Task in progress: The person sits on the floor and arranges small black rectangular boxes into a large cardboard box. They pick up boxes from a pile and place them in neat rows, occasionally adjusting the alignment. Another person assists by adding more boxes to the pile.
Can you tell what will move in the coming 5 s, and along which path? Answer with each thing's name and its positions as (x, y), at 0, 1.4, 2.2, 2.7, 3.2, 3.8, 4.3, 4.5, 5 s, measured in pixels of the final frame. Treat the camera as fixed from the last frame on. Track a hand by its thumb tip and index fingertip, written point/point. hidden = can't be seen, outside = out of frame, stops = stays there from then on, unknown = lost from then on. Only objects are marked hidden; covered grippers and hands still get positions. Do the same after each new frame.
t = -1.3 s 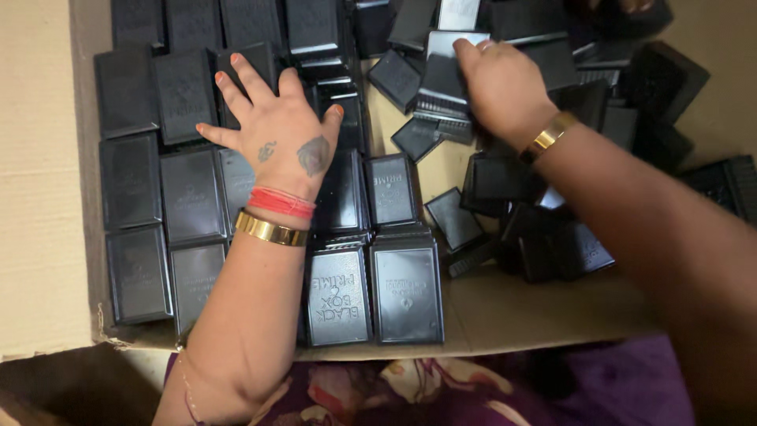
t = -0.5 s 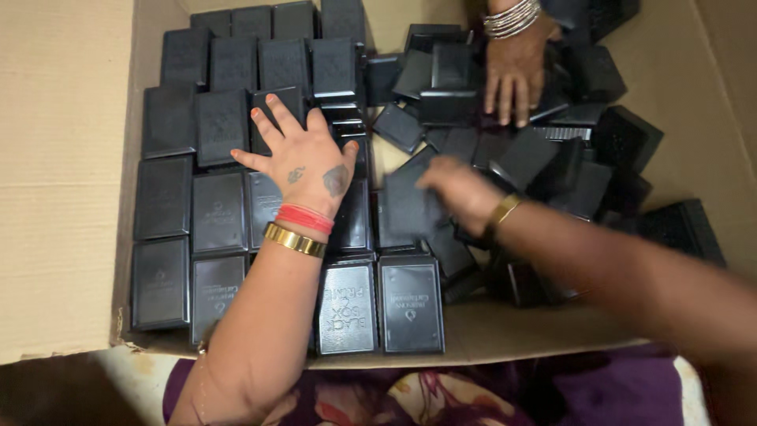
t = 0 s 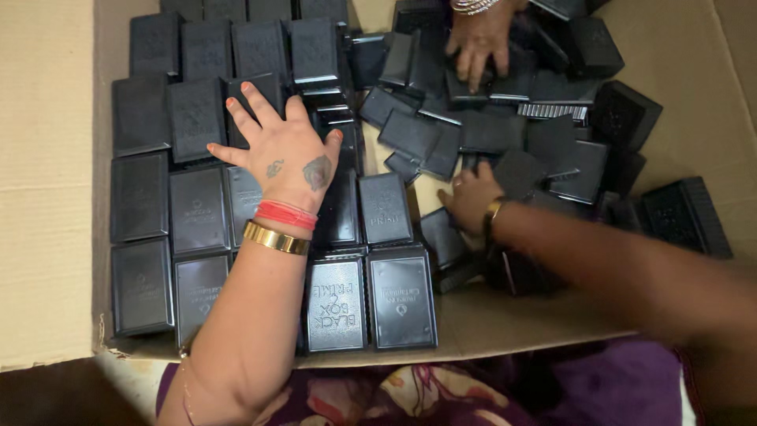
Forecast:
stack of black boxes: hidden hidden hidden (417, 102) (416, 100) (326, 54) hidden hidden hidden
left hand: (337, 140)/(295, 111) (329, 106)/(295, 87) (428, 297)/(374, 226) (423, 310)/(376, 256) (426, 311)/(378, 243) (443, 268)/(392, 211) (447, 260)/(394, 207) (439, 258)/(388, 207) (397, 241)/(363, 203)
right hand: (462, 219)/(450, 199) (463, 98)/(470, 60) (410, 162)/(392, 141) (422, 159)/(429, 149) (399, 158)/(396, 164) (332, 53)/(318, 90) (353, 18)/(354, 77) (427, 148)/(424, 114) (473, 334)/(467, 302)

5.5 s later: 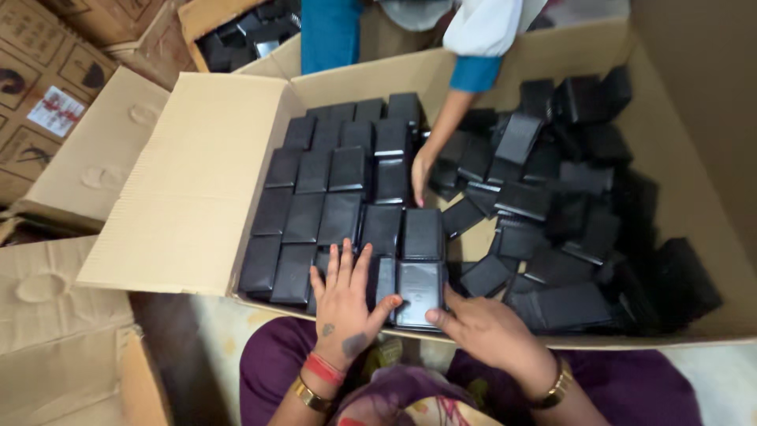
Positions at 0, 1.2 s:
left hand: (401, 299)/(364, 248) (417, 317)/(427, 303)
right hand: (430, 309)/(448, 283) (425, 384)/(438, 340)

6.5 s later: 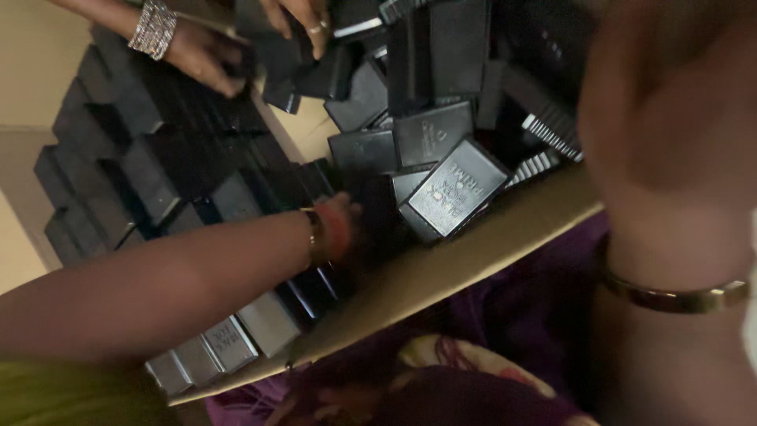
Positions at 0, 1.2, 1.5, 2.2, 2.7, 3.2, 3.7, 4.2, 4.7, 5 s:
black box with embossed lettering: (457, 187) (401, 113) (414, 156) (228, 194) (273, 173) (233, 205) (222, 212) (191, 244) stops
left hand: (352, 266)/(355, 243) (396, 381)/(380, 353) (291, 381)/(256, 373) (215, 374)/(105, 342) (347, 273)/(255, 230) (316, 266)/(218, 233) (294, 249)/(217, 219) (293, 254)/(233, 221) stops

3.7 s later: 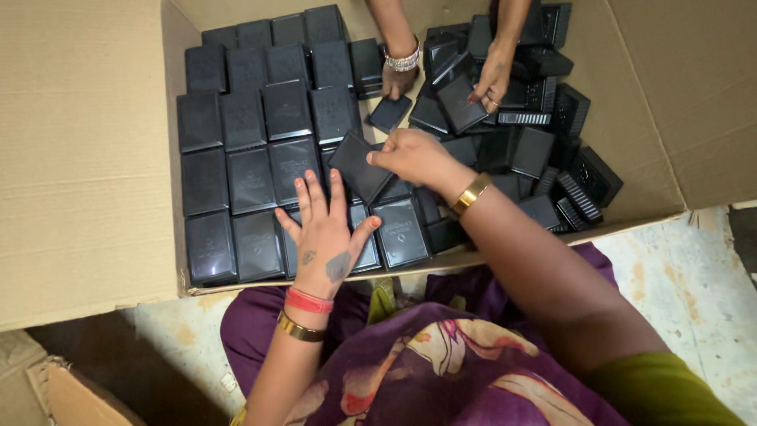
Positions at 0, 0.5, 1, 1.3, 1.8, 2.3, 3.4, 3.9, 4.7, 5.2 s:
black box with embossed lettering: (361, 166) (386, 169) stops
left hand: (381, 218)/(332, 170) (381, 221)/(340, 178) (386, 223)/(344, 181) (387, 222)/(345, 181) (383, 217)/(337, 175) (430, 220)/(415, 195) (424, 228)/(408, 216) stops
right hand: (371, 157)/(388, 156) (401, 136)/(415, 137) (441, 146)/(440, 138) (450, 176)/(441, 153) (379, 173)/(395, 131) (451, 182)/(451, 174) (431, 248)/(418, 215) (437, 255)/(426, 229) (458, 237)/(450, 213) (473, 218)/(462, 202)

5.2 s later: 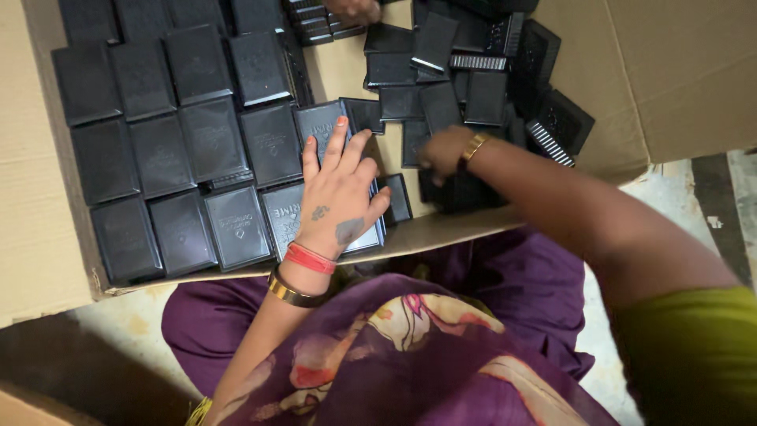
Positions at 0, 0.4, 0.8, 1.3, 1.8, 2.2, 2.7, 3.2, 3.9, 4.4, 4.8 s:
small black box: hidden hidden hidden (423, 158) (420, 170) (405, 174) (401, 201) stops
left hand: (386, 193)/(368, 181) (385, 195)/(368, 184) (385, 195)/(368, 183) (383, 194)/(366, 183) (384, 194)/(368, 182) (385, 194)/(372, 165) (385, 195)/(373, 172) (392, 192)/(375, 144) (389, 196)/(367, 132) (388, 195)/(370, 140) (393, 192)/(373, 133)
right hand: (439, 176)/(427, 158) (395, 204)/(391, 167) (467, 190)/(439, 174) (433, 140)/(425, 125) (411, 182)/(398, 163) (409, 167)/(399, 141) (446, 185)/(437, 179) (431, 160)/(425, 152) (359, 165)/(352, 152) (395, 123)/(384, 111) (385, 172)/(397, 136)

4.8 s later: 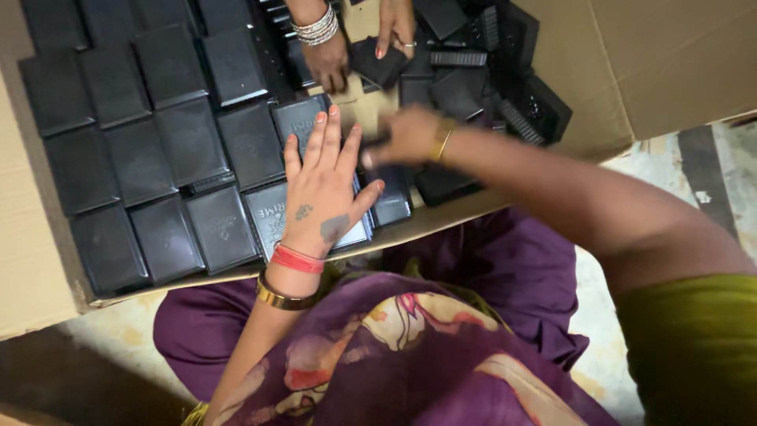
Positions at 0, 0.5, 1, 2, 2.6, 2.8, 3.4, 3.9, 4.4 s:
black rectangular box: hidden hidden hidden hidden (441, 138) (421, 78) hidden hidden hidden
small black box: hidden hidden hidden hidden hidden hidden (410, 138) (410, 138) (399, 149)
left hand: (380, 185)/(356, 127) (379, 184)/(360, 136) (381, 184)/(363, 138) (391, 179)/(358, 119) (383, 183)/(364, 154) (390, 177)/(359, 128) (373, 192)/(353, 172) stops
right hand: (372, 167)/(382, 129) (427, 165)/(393, 140) (406, 153)/(378, 132) (400, 162)/(383, 146) (428, 154)/(409, 135) (423, 85)/(410, 51) (434, 137)/(432, 134) (420, 113)/(419, 91) (410, 171)/(408, 136)

